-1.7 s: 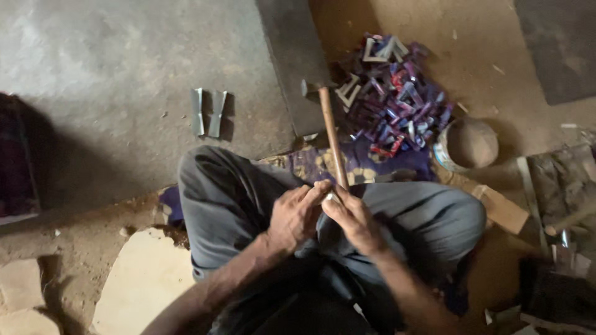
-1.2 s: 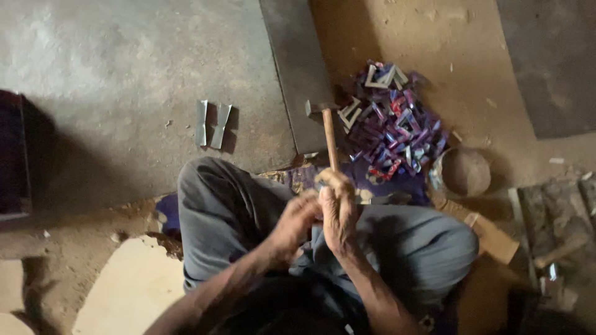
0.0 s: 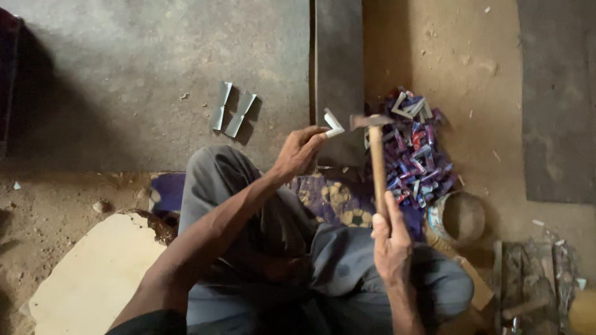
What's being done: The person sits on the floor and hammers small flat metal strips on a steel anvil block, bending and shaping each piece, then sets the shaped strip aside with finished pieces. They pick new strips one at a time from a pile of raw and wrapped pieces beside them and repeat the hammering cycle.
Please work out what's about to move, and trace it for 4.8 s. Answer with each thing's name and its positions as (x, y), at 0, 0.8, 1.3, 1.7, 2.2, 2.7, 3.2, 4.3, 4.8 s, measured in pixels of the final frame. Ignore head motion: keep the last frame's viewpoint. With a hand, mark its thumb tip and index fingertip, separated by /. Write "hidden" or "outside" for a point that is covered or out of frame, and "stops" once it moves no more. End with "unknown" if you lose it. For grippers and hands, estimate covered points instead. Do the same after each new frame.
wooden-handled hammer: (378, 166) (361, 174) (363, 146) (363, 148) (374, 163) (371, 177) (367, 168) (348, 146) (349, 172)
small silver metal strip: (333, 127) (329, 132) (331, 131) (331, 131) (327, 130) (309, 124) (320, 122) (321, 123) (394, 121)
left hand: (320, 136)/(327, 136) (320, 140)/(320, 137) (327, 139)/(318, 143) (325, 140)/(316, 143) (322, 139)/(315, 138) (316, 138)/(315, 132) (314, 117)/(301, 125) (313, 117)/(301, 127) (392, 134)/(387, 119)
right hand: (378, 216)/(390, 193) (363, 218)/(372, 197) (369, 195)/(378, 172) (372, 196)/(378, 172) (375, 211)/(383, 190) (363, 220)/(373, 199) (360, 213)/(369, 196) (353, 182)/(361, 164) (347, 188)/(357, 171)

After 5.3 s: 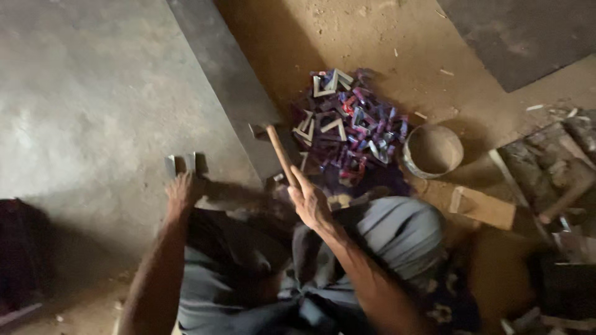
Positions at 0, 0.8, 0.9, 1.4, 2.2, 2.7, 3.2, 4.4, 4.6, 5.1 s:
wooden-handled hammer: (282, 158) (294, 143) (292, 154) (269, 168) (289, 150) (273, 164) (277, 175) (274, 169) (274, 169) (287, 172)
notched silver and purple metal strip: (190, 165) (252, 155) (252, 155) (247, 157) (246, 154) (251, 153) (253, 161) (277, 200) (288, 191) (247, 151)
left hand: (205, 179)/(195, 177) (246, 171)/(238, 154) (246, 168)/(243, 156) (250, 168)/(246, 165) (248, 161)/(254, 171) (251, 162)/(256, 171) (244, 174)/(244, 177) (287, 225)/(271, 196) (283, 217)/(273, 198) (241, 161)/(252, 167)
right hand: (292, 186)/(295, 165) (301, 182)/(309, 154) (301, 185)/(306, 158) (294, 196)/(290, 173) (305, 184)/(307, 161) (293, 194)/(291, 172) (287, 186)/(288, 164) (282, 206)/(277, 198) (291, 192)/(290, 185) (293, 193)/(302, 175)

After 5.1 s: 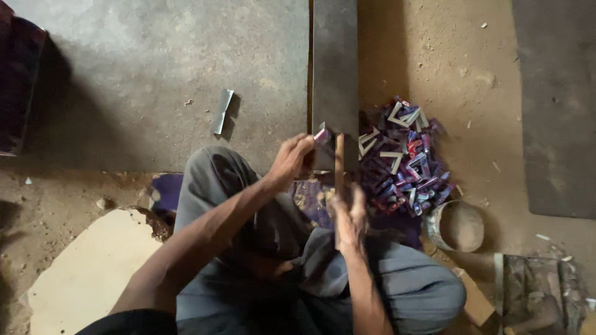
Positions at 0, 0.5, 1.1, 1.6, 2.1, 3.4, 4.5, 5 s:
wooden-handled hammer: (340, 175) (351, 161) (378, 167) (357, 169) (361, 156) (353, 170) (358, 161) (352, 148)
left hand: (311, 141)/(314, 152) (310, 131)/(309, 142) (316, 134)/(316, 134) (316, 137)/(316, 138) (306, 131)/(308, 136) (316, 134)/(307, 137) (315, 119)/(296, 133) (312, 120)/(298, 131)
right hand: (338, 198)/(350, 185) (357, 207)/(368, 184) (369, 218)/(383, 196) (356, 208)/(366, 188) (357, 203)/(368, 182) (354, 212)/(365, 189) (353, 204)/(362, 184) (350, 180)/(358, 161)

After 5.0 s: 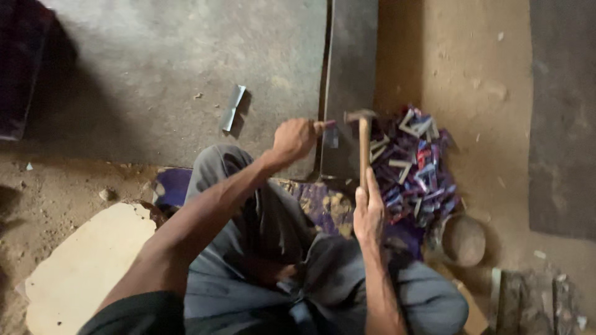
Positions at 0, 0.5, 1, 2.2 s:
wooden-handled hammer: (364, 155) (348, 171) (350, 164) (363, 158)
notched silver and purple metal strip: (234, 108) (234, 108) (254, 101) (336, 132)
left hand: (325, 124)/(308, 133) (349, 113)/(353, 96) (258, 115)/(245, 106) (321, 143)/(316, 144)
right hand: (359, 188)/(369, 169) (343, 203)/(355, 183) (342, 199)/(358, 178) (353, 204)/(366, 184)

